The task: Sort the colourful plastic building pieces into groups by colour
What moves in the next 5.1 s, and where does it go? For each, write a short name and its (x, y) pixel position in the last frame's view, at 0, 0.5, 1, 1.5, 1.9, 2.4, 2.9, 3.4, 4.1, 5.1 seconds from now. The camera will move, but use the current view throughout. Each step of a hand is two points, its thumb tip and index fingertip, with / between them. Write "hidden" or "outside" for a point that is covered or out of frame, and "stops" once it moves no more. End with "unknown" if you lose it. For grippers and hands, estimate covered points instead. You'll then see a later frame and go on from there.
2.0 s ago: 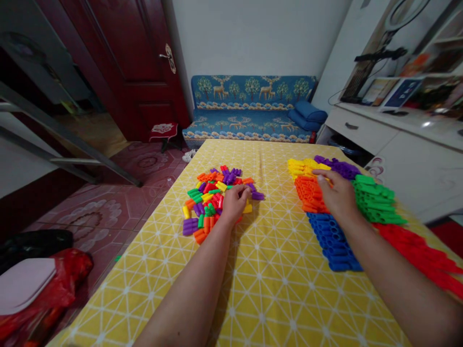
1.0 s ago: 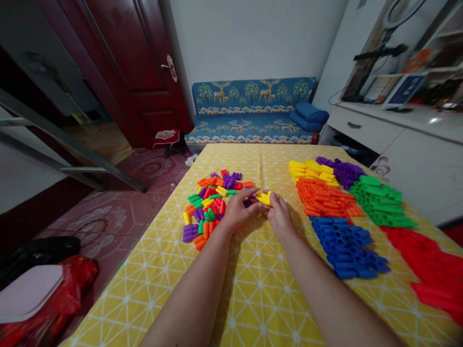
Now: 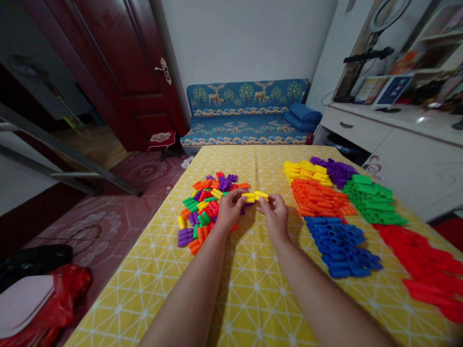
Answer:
yellow building piece: (262, 196) (252, 197) (255, 194) (298, 158) (292, 161) hidden hidden hidden hidden hidden
yellow building piece: (249, 197) (249, 204) (247, 203) (246, 199) (246, 199) (245, 192) (275, 164) (294, 161) hidden hidden
left hand: (248, 196)/(248, 193) (250, 198)/(251, 195) (247, 198)/(249, 194) (246, 197)/(249, 193) (246, 197)/(249, 193) (243, 194)/(241, 187) (246, 192)/(244, 188) (246, 193)/(245, 189) (244, 197)/(251, 192) (253, 197)/(248, 189)
right hand: (262, 197)/(266, 197) (254, 201)/(256, 198) (255, 195)/(258, 186) (296, 161)/(295, 157) (294, 161)/(290, 162) (244, 192)/(241, 188) (278, 170)/(272, 163) (294, 162)/(291, 158) (256, 208)/(258, 196) (258, 205)/(260, 195)

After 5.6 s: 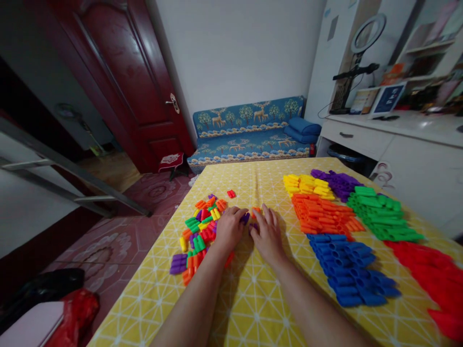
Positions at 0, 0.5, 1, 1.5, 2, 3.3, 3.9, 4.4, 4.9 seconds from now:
purple building piece: (245, 219) (247, 216) (252, 214) (247, 224) (248, 224) (350, 178) hidden hidden hidden
orange building piece: (256, 211) (253, 229) (253, 229) (253, 229) (253, 229) (253, 229) (253, 229) (254, 220) (255, 220)
left hand: (242, 222)/(249, 212) (242, 219)/(247, 209) (250, 222)/(249, 209) (244, 215)/(247, 209) (245, 215)/(248, 212) (244, 215)/(248, 213) (234, 219)/(244, 211) (237, 219)/(246, 212) (253, 226)/(253, 214)
right hand: (255, 227)/(252, 211) (254, 229)/(251, 213) (255, 218)/(257, 213) (249, 227)/(244, 212) (251, 229)/(246, 214) (342, 170)/(355, 170) (267, 207)/(266, 196) (254, 223)/(252, 216) (256, 219)/(257, 216)

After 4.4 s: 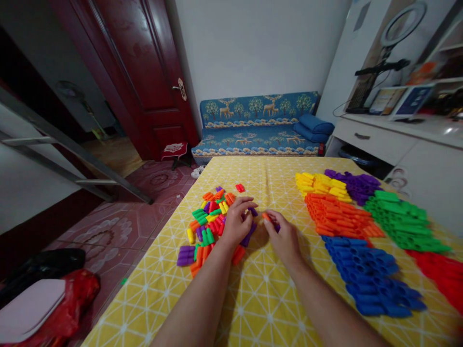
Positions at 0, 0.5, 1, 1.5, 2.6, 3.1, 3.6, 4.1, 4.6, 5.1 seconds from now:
orange building piece: (266, 217) (268, 217) (301, 196) (342, 199) hidden hidden hidden hidden hidden hidden
orange building piece: hidden hidden hidden hidden hidden hidden hidden hidden (249, 204) (279, 213)
left hand: (249, 214)/(259, 207) (267, 222)/(267, 211) (257, 217)/(262, 205) (256, 215)/(263, 210) (235, 190)/(228, 181) (241, 202)/(243, 196) (246, 209)/(251, 205) (244, 213)/(249, 209) (256, 212)/(249, 201) (248, 210)/(248, 199)
right hand: (267, 219)/(264, 212) (271, 216)/(270, 212) (303, 200)/(303, 194) (338, 194)/(339, 196) (260, 223)/(262, 209) (260, 223)/(262, 209) (261, 222)/(262, 210) (260, 222)/(260, 211) (254, 220)/(258, 202) (269, 215)/(272, 206)

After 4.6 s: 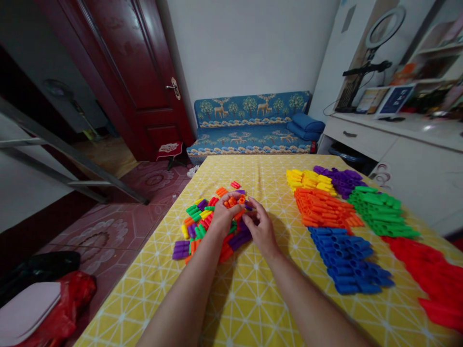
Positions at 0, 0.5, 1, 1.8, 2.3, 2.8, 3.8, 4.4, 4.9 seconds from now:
green building piece: hidden (257, 205) (254, 206) (266, 204) (249, 211) (249, 210) (253, 204) (349, 179) (364, 191)
red building piece: hidden (245, 207) (243, 202) (240, 201) (234, 205) hidden hidden hidden hidden
orange building piece: (240, 200) (268, 207) (266, 204) (260, 222) stops
left hand: (247, 206)/(241, 197) (240, 205)/(240, 195) (248, 205)/(246, 200) (245, 204)/(244, 203) (243, 202)/(238, 194) (245, 216)/(251, 204) (252, 214)/(252, 213) stops
right hand: (245, 215)/(249, 198) (259, 209)/(263, 201) (262, 205)/(263, 206) (268, 206)/(269, 202) (256, 213)/(257, 204) (254, 220)/(248, 202) (251, 211)/(257, 203) (338, 185)/(352, 176) (359, 182)/(372, 187)

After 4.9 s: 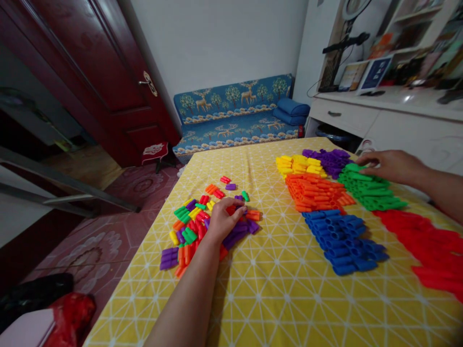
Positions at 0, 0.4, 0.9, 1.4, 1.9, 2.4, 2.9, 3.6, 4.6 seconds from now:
purple building piece: hidden hidden hidden hidden (245, 216) (256, 200) (248, 210) hidden (242, 200)
purple building piece: hidden hidden hidden hidden hidden (258, 226) (254, 238) stops
left hand: (245, 207)/(245, 206) (235, 204)/(239, 201) (235, 203)/(239, 197) (234, 201)/(233, 191) (222, 194)/(227, 192) (241, 215)/(249, 203) (231, 199)/(234, 194) (230, 201)/(235, 189) (239, 202)/(244, 195)
right hand: (348, 160)/(360, 163) (285, 190)/(282, 185) (247, 214)/(244, 203) (248, 207)/(245, 202) (241, 220)/(242, 207) (251, 203)/(254, 195) (250, 205)/(253, 196) unknown

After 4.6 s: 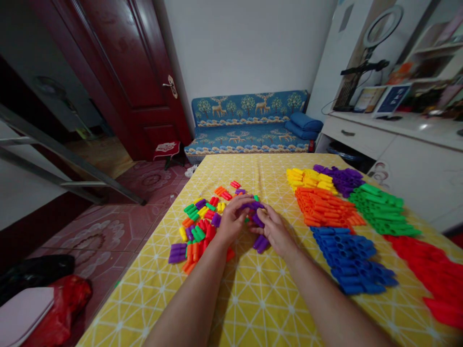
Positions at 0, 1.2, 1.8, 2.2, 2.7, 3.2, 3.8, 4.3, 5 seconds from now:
purple building piece: (253, 206) (258, 212) (266, 206) (325, 156) (336, 165) hidden hidden hidden hidden
purple building piece: (258, 221) hidden (269, 226) (269, 226) (269, 226) (269, 226) (261, 223) (257, 215) (260, 216)
purple building piece: (261, 244) (261, 244) (261, 244) (261, 244) (261, 244) (261, 244) hidden hidden (258, 232)
orange building piece: hidden (254, 219) (254, 219) (254, 219) (254, 219) (254, 219) (254, 219) (246, 211) (250, 227)
left hand: (251, 208)/(256, 202) (248, 213)/(253, 205) (247, 204)/(249, 200) (249, 207)/(252, 205) (250, 209)/(253, 208) (250, 210)/(254, 209) (242, 208)/(248, 203) (246, 215)/(246, 199) (244, 203)/(248, 207)
right hand: (256, 210)/(256, 205) (259, 214)/(257, 210) (264, 206)/(265, 201) (320, 156)/(331, 155) (328, 160)/(336, 168) (316, 161)/(324, 160) (257, 232)/(259, 208) (256, 221)/(250, 202) (252, 216)/(248, 209)

